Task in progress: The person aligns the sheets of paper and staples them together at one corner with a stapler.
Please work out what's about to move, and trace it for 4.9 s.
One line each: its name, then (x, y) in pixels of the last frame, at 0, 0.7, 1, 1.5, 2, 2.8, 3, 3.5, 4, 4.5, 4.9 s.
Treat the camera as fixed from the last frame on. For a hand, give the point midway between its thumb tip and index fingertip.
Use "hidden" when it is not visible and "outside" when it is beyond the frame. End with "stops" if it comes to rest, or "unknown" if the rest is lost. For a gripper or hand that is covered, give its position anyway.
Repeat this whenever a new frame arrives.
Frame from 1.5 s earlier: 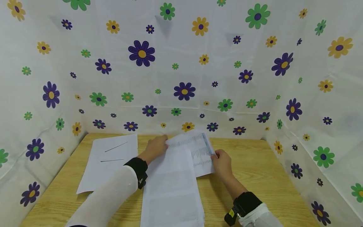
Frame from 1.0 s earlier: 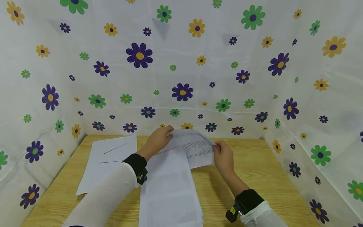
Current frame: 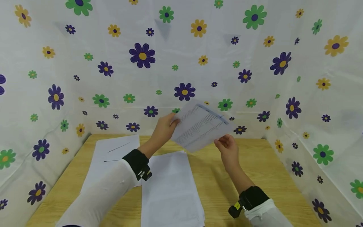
printed sheet with a table: (200, 125) (182, 132) (170, 146) (157, 171) (154, 188) (156, 195) (155, 196) (161, 194) (163, 193) (161, 195) (164, 199)
left hand: (176, 118) (164, 124) (154, 133) (144, 155) (140, 171) (140, 183) (138, 184) (146, 183) (149, 178) (146, 166) (130, 152)
right hand: (209, 136) (200, 135) (195, 140) (184, 157) (180, 170) (182, 177) (184, 175) (186, 171) (191, 173) (180, 160) (148, 157)

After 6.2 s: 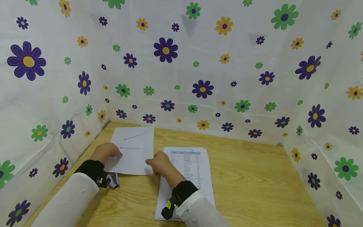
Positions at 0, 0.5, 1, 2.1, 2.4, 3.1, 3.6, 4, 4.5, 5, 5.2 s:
white sheet with two drawn lines: (130, 150) (133, 148) (132, 135) (163, 140) (175, 148) (187, 170) (186, 178) stops
right hand: (146, 159) (148, 156) (149, 149) (179, 136) (190, 140) (199, 161) (199, 167) (201, 167) (202, 162) stops

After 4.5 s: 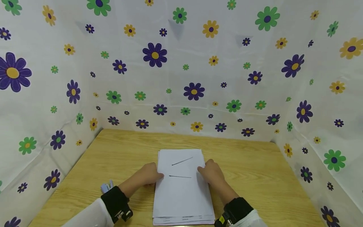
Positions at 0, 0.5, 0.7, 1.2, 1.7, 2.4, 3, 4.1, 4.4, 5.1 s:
white sheet with two drawn lines: (183, 182) (182, 181) (182, 181) (182, 181) (183, 179) (187, 140) (187, 144) (188, 142) (190, 133) (189, 143)
stack of white papers: hidden hidden hidden (182, 184) (183, 182) (187, 142) (187, 144) (188, 142) (190, 133) (189, 143)
left hand: (155, 172) (154, 165) (156, 165) (154, 163) (154, 163) (161, 129) (161, 139) (162, 141) (163, 133) (162, 146)
right hand: (197, 164) (197, 161) (197, 162) (196, 166) (195, 164) (204, 136) (201, 143) (202, 144) (204, 137) (203, 149)

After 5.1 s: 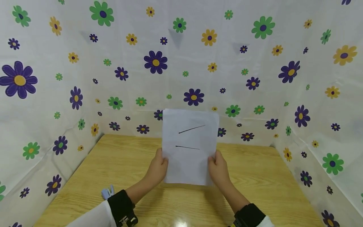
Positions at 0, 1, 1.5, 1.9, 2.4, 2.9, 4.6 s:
white sheet with two drawn lines: (189, 147) (188, 183) (191, 182) (192, 184) (193, 185) (193, 186) (193, 191)
stack of white papers: (189, 147) (188, 183) (191, 182) (192, 184) (193, 185) (193, 186) (193, 191)
left hand: (162, 151) (162, 160) (166, 158) (166, 159) (169, 160) (169, 161) unknown
right hand: (203, 153) (203, 177) (200, 153) (182, 143) (182, 145) (183, 146) (184, 154)

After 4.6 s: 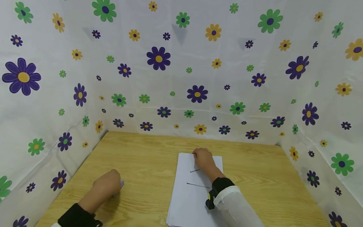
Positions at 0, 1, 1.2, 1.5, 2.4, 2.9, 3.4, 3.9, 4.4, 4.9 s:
small light blue stapler: hidden (153, 165) (159, 162) (168, 160) (172, 159) (173, 159) (174, 159) (173, 160) hidden hidden
right hand: (188, 152) (187, 151) (187, 151) (186, 152) (183, 153) (182, 154) stops

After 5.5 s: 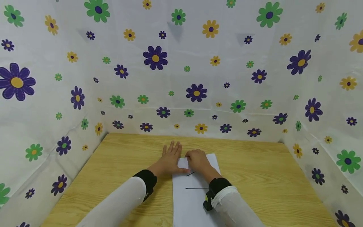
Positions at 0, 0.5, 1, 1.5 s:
left hand: (179, 154) (181, 155) (176, 151) (167, 155)

